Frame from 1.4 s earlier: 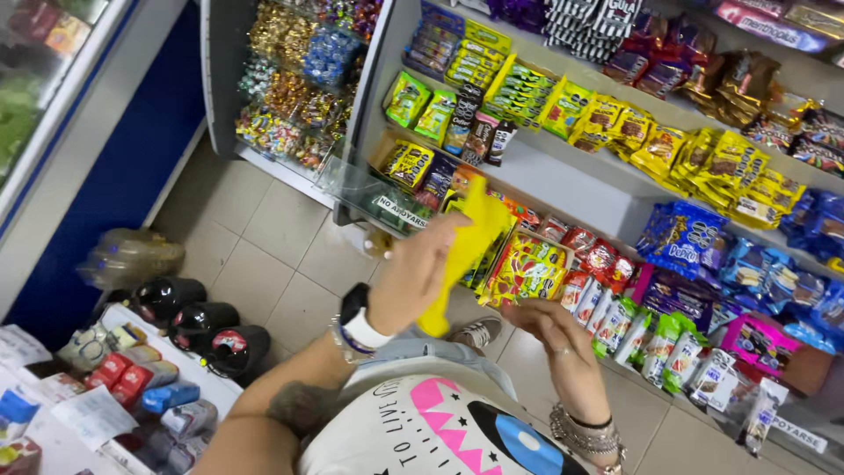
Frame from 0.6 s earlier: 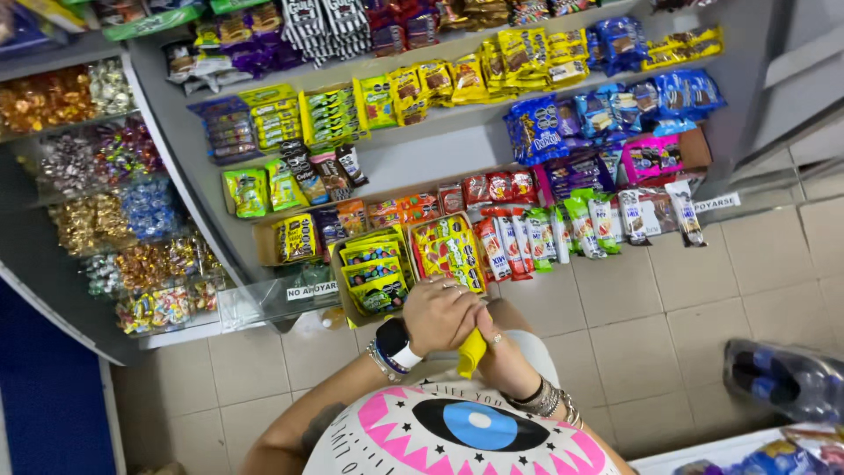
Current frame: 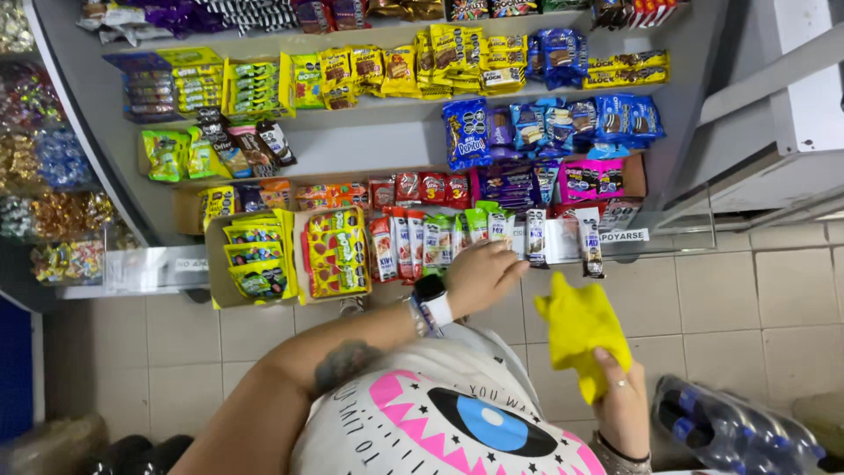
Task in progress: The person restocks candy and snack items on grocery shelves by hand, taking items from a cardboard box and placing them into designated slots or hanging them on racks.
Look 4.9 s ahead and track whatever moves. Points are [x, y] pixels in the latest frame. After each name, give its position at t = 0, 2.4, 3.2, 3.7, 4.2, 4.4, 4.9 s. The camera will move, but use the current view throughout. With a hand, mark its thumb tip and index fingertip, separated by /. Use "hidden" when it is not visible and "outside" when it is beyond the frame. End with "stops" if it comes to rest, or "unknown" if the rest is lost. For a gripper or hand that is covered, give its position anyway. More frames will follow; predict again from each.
yellow cleaning cloth: [583, 330] hidden hidden [509, 320] [432, 278] [456, 299] [427, 279]
white and brown cereal bar: [535, 236] [300, 153] [280, 140] stops
green and white cereal bar: [480, 241] [480, 241] [480, 241] [480, 241] [480, 241] [480, 241] [492, 226]
left hand: [524, 264]/[511, 272] [299, 166]/[295, 152] [281, 135]/[284, 127] [264, 148]/[259, 171] [432, 284]/[432, 274] [459, 301]/[441, 302] [478, 279]/[502, 247]

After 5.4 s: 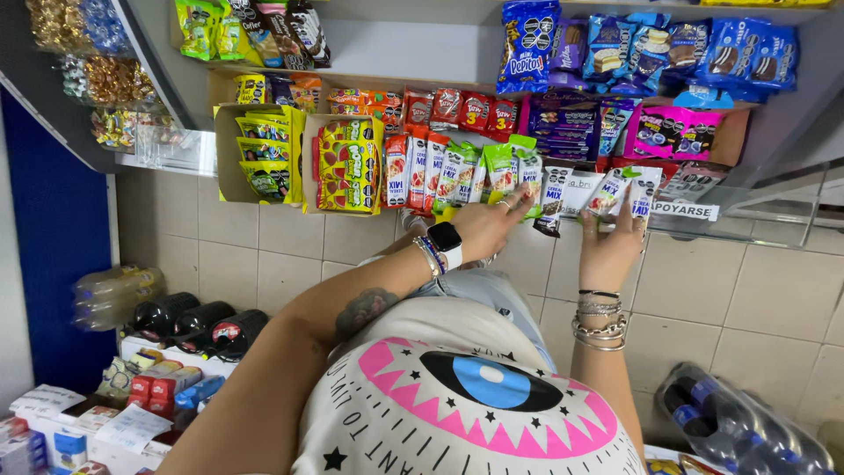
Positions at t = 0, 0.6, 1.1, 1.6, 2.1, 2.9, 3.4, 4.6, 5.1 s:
yellow cleaning cloth: [429, 219] [431, 226] [431, 243] [195, 181] [165, 217] [196, 207] [184, 195] [523, 287] [538, 288]
white and brown cereal bar: [551, 201] [554, 207] [419, 193] [313, 147] [281, 33] [284, 25] [278, 22] [292, 35] [292, 35]
left hand: [500, 240]/[530, 200] [434, 247]/[432, 204] [434, 259]/[450, 241] [184, 188]/[191, 168] [157, 224]/[164, 208] [189, 214]/[200, 200] [174, 195]/[186, 187] [513, 283]/[515, 261] [435, 227]/[444, 181]
right hand: [588, 209]/[628, 199] [553, 231]/[553, 237] [469, 259]/[463, 238] [342, 189]/[339, 172] [297, 57]/[312, 55] [294, 53]/[309, 7] [289, 52]/[299, 15] [518, 287]/[523, 287] [561, 264]/[561, 234]

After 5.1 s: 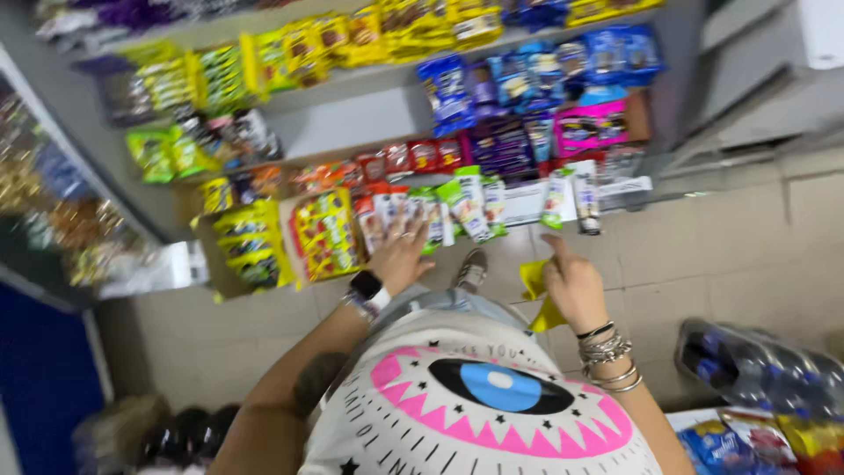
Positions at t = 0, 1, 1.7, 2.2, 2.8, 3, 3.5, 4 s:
yellow cleaning cloth: [539, 293] [540, 256] [542, 312] [558, 305] [545, 266] [552, 273] [571, 278] [577, 257]
white and brown cereal bar: [585, 197] [585, 197] [585, 197] [585, 197] [585, 197] [585, 197] [589, 201] [603, 201]
left hand: [431, 264]/[429, 221] [445, 252]/[460, 223] [555, 317]/[557, 299] [572, 287]/[566, 282] [437, 262]/[443, 249] [391, 274]/[393, 265] [373, 292]/[375, 281] [377, 316]/[378, 305]
right hand: [552, 266]/[543, 240] [533, 217]/[557, 217] [566, 306]/[570, 290] [561, 319]/[567, 313] [555, 291]/[556, 280] [587, 287]/[584, 273] [592, 231]/[605, 237] [607, 228]/[609, 234]

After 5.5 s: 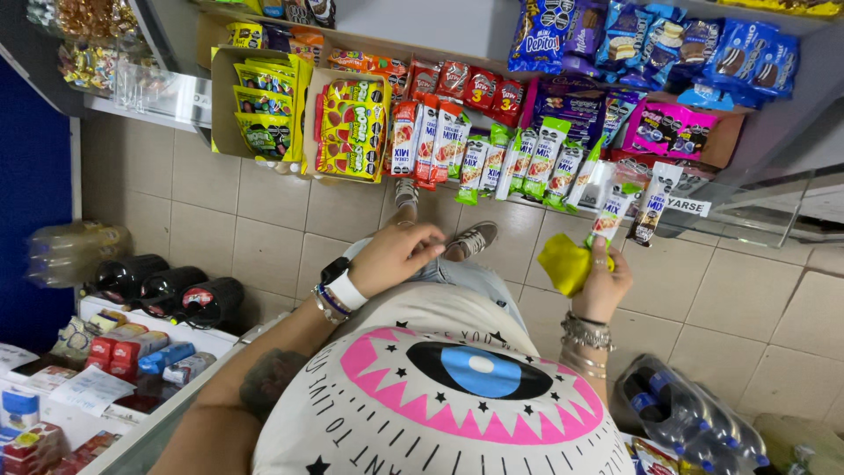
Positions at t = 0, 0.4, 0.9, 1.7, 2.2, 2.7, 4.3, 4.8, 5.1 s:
yellow cleaning cloth: [564, 263] [533, 299] [522, 256] [524, 290] [534, 267] [506, 269] [436, 294] [417, 278] [409, 277]
green and white cereal bar: [611, 215] [546, 238] [539, 223] [493, 251] [504, 236] [454, 194] outside outside outside
left hand: [441, 251]/[443, 240] [556, 239]/[555, 217] [509, 247]/[533, 204] [503, 262]/[522, 216] [502, 251]/[518, 213] [464, 202]/[468, 189] outside outside outside
right hand: [603, 239]/[596, 245] [550, 270]/[556, 263] [506, 248]/[519, 243] [531, 228]/[537, 223] [547, 212]/[559, 210] [500, 208]/[503, 202] [452, 264]/[453, 270] [432, 245]/[434, 252] [428, 243]/[429, 250]

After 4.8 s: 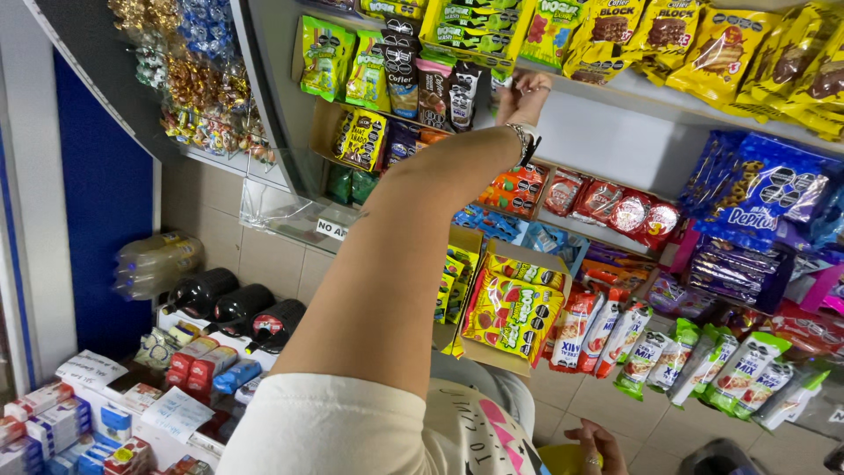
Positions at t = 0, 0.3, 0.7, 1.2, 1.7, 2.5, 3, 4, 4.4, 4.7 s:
yellow cleaning cloth: [563, 460] [559, 464] outside outside [720, 452] [694, 418] outside [715, 468] outside outside
green and white cereal bar: [744, 371] [744, 371] [744, 371] [744, 371] [744, 371] [776, 376] outside [710, 474] outside outside
green and white cereal bar: [764, 387] [764, 387] [764, 387] [764, 387] [764, 387] hidden hidden [784, 410] [785, 433] outside
left hand: [508, 78]/[506, 78] [500, 81]/[493, 88] [498, 100]/[500, 111] [642, 396]/[653, 362] outside/[647, 467] [775, 380]/[801, 364] outside outside/[718, 461] outside/[710, 474] outside
right hand: [583, 425]/[579, 424] [582, 428]/[577, 427] [597, 441]/[591, 438] [734, 470]/[741, 468] [786, 429]/[762, 432] [745, 401]/[740, 394] outside [763, 431]/[727, 435] [769, 454]/[758, 463] outside

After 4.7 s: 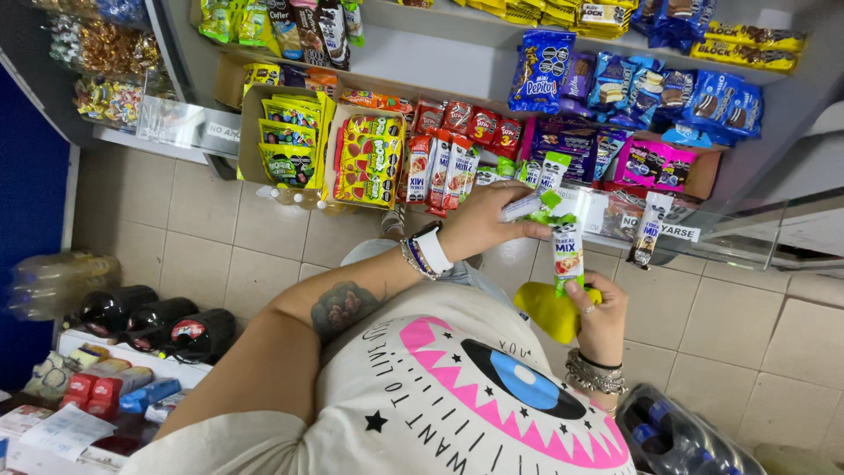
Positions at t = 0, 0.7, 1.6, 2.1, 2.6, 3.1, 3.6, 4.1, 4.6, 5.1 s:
yellow cleaning cloth: [550, 309] [526, 314] [474, 188] [381, 131] [374, 69] [379, 78] [383, 83] [380, 78] [411, 27] [503, 254]
green and white cereal bar: [527, 206] [452, 182] [422, 192] [329, 37] [363, 31] [370, 32] [377, 37] [369, 32] [364, 38] [364, 38]
green and white cereal bar: [567, 253] [513, 237] [436, 203] [345, 44] [373, 35] [375, 33] [380, 37] [371, 32] [365, 40] [365, 40]
left hand: [548, 230]/[535, 202] [473, 188]/[472, 181] [441, 212]/[446, 194] [271, 33]/[283, 21] [196, 95]/[207, 95] [211, 106]/[215, 102] [210, 106]/[209, 99] [210, 99]/[215, 98] [180, 70]/[190, 63] [473, 197]/[492, 214]
right hand: [565, 279]/[568, 285] [521, 281]/[528, 283] [477, 131]/[513, 112] [354, 102]/[371, 70] [352, 43]/[391, 17] [352, 52]/[390, 40] [366, 61]/[375, 63] [359, 59]/[379, 66] [405, 18]/[410, 8] [537, 245]/[533, 242]

